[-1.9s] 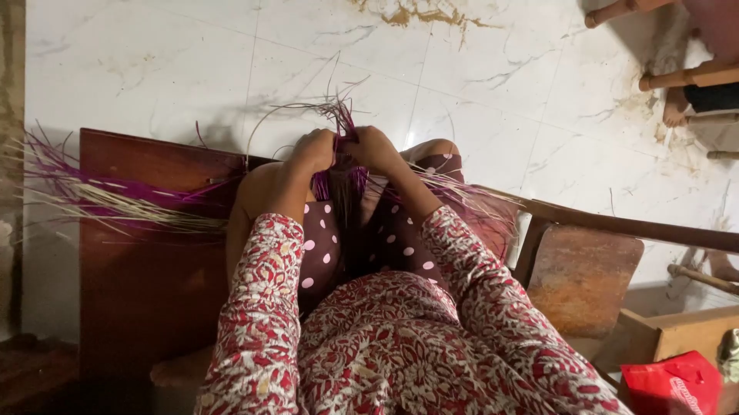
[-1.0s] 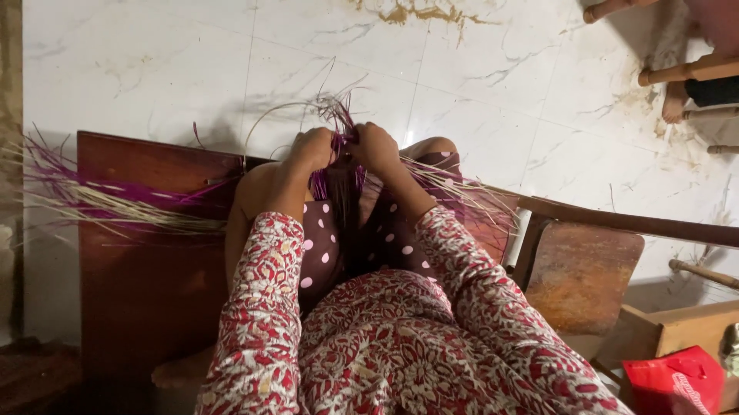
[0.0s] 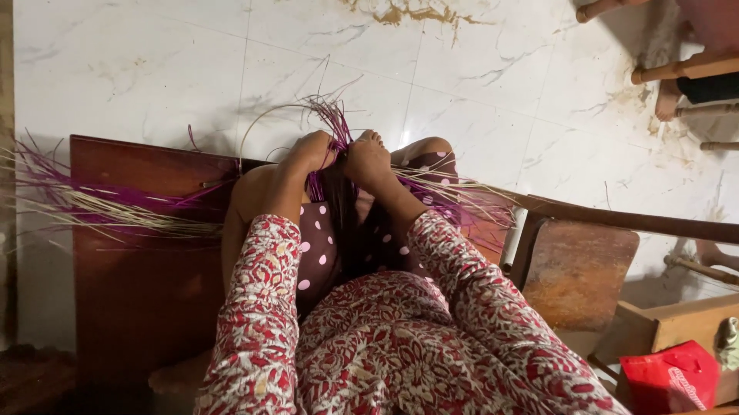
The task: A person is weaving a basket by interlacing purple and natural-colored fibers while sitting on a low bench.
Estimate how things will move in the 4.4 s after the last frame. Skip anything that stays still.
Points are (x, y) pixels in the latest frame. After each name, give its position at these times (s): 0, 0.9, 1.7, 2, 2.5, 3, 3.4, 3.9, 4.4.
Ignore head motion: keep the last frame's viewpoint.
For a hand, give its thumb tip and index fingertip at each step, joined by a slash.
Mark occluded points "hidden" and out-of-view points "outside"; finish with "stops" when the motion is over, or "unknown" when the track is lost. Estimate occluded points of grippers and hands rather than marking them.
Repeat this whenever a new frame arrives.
right hand: (348, 156)/(357, 154) (334, 165)/(348, 166) (347, 144)/(352, 139) (347, 161)/(359, 166) (349, 146)/(352, 138) (344, 169)/(358, 169) (348, 145)/(353, 138) (351, 150)/(356, 140) (349, 165)/(352, 165)

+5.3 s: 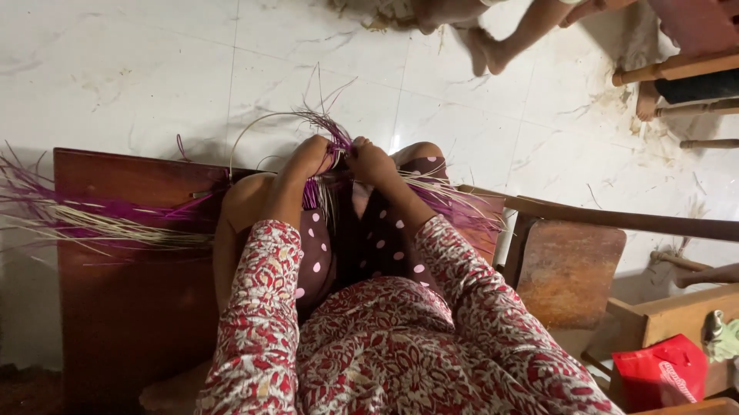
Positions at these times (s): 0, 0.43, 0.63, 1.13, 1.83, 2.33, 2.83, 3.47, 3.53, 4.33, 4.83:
left hand: (327, 161)/(325, 169) (329, 157)/(326, 166) (331, 155)/(326, 160) (331, 159)/(323, 165) (335, 158)/(331, 167) (330, 163)/(328, 168) (342, 145)/(338, 149) (334, 136)/(334, 134) (333, 135)/(335, 135) (330, 127)/(325, 126) (327, 121)/(321, 121)
right hand: (345, 157)/(355, 155) (346, 152)/(349, 146) (346, 151)/(347, 142) (349, 153)/(349, 141) (350, 157)/(359, 162) (349, 154)/(349, 144) (338, 166)/(356, 160) (334, 201)/(344, 179) (326, 201)/(322, 173) (340, 175)/(338, 146) (326, 172)/(332, 139)

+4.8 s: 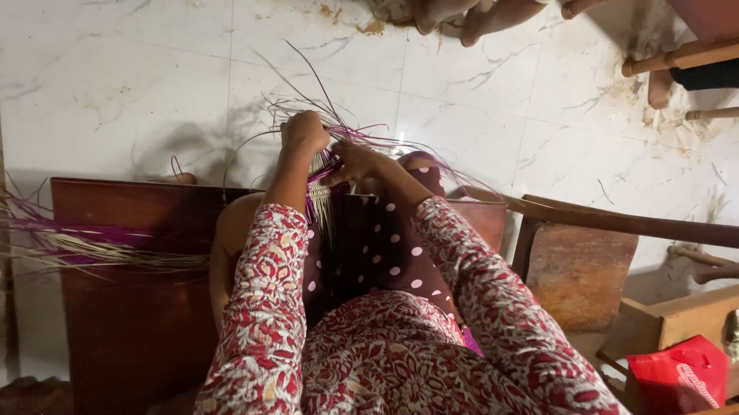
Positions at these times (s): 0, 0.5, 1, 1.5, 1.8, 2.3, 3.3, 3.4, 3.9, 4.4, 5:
purple and natural fiber weaving: (320, 187) (321, 198) (319, 200) (316, 195) (316, 189) (326, 193) (322, 189) (321, 190) (330, 197) stops
left hand: (322, 133)/(317, 133) (281, 94)/(284, 95) (268, 41)/(220, 16) (356, 221)/(357, 201) (343, 212)/(330, 192) (336, 213)/(332, 191) (332, 207)/(326, 189) (334, 205)/(332, 190) (334, 171)/(338, 156) (368, 126)/(370, 130) (344, 162)/(345, 164)
right hand: (322, 187)/(328, 151) (391, 235)/(395, 248) (342, 227)/(368, 184) (318, 173)/(322, 169) (327, 172)/(329, 166) (351, 174)/(348, 178) (337, 164)/(342, 171) (328, 169)/(336, 168) (348, 172)/(351, 181) (334, 170)/(339, 166) (337, 161)/(336, 169)

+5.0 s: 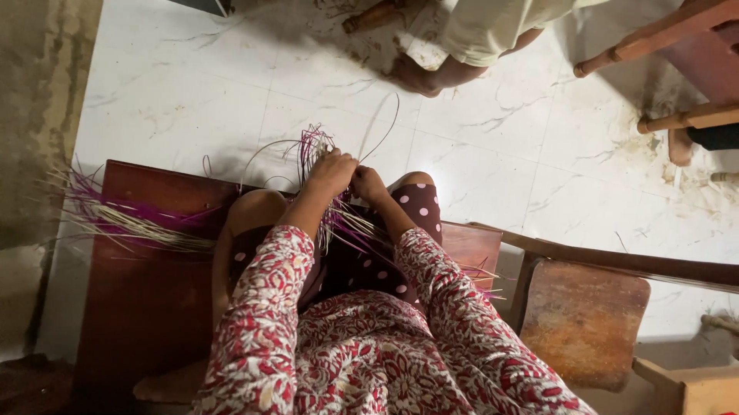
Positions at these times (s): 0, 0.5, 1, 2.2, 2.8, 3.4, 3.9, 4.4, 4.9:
left hand: (351, 171)/(353, 174) (344, 169)/(338, 172) (347, 170)/(343, 173) (343, 177)/(338, 176) (400, 160)/(396, 160) (345, 169)/(343, 173) (355, 173)/(342, 177) (409, 123)/(423, 119) (354, 172)/(347, 174)

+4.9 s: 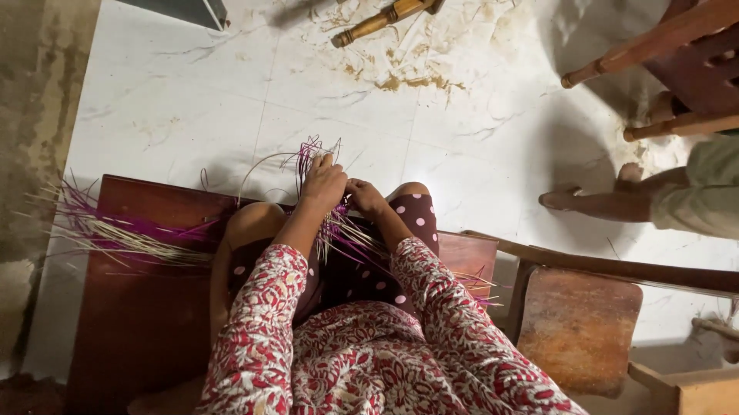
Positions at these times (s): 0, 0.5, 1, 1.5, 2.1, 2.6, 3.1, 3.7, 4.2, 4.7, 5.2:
left hand: (348, 181)/(341, 184) (352, 179)/(340, 179) (356, 185)/(355, 181) (341, 181)/(337, 184) (263, 80)/(229, 53) (344, 187)/(334, 192) (292, 198)/(288, 199) (216, 228)/(214, 231) (212, 246)/(214, 234) (230, 213)/(228, 217) (288, 198)/(288, 199)

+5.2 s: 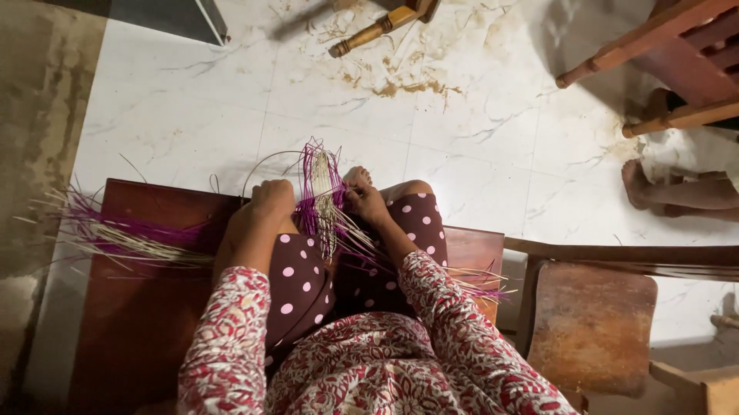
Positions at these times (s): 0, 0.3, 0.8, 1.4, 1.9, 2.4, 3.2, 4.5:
left hand: (285, 199)/(285, 202) (298, 205)/(293, 205) (302, 198)/(305, 204) (307, 195)/(304, 202) (304, 193)/(303, 197) (289, 193)/(290, 195) (291, 204)/(283, 196) (206, 240)/(205, 252)

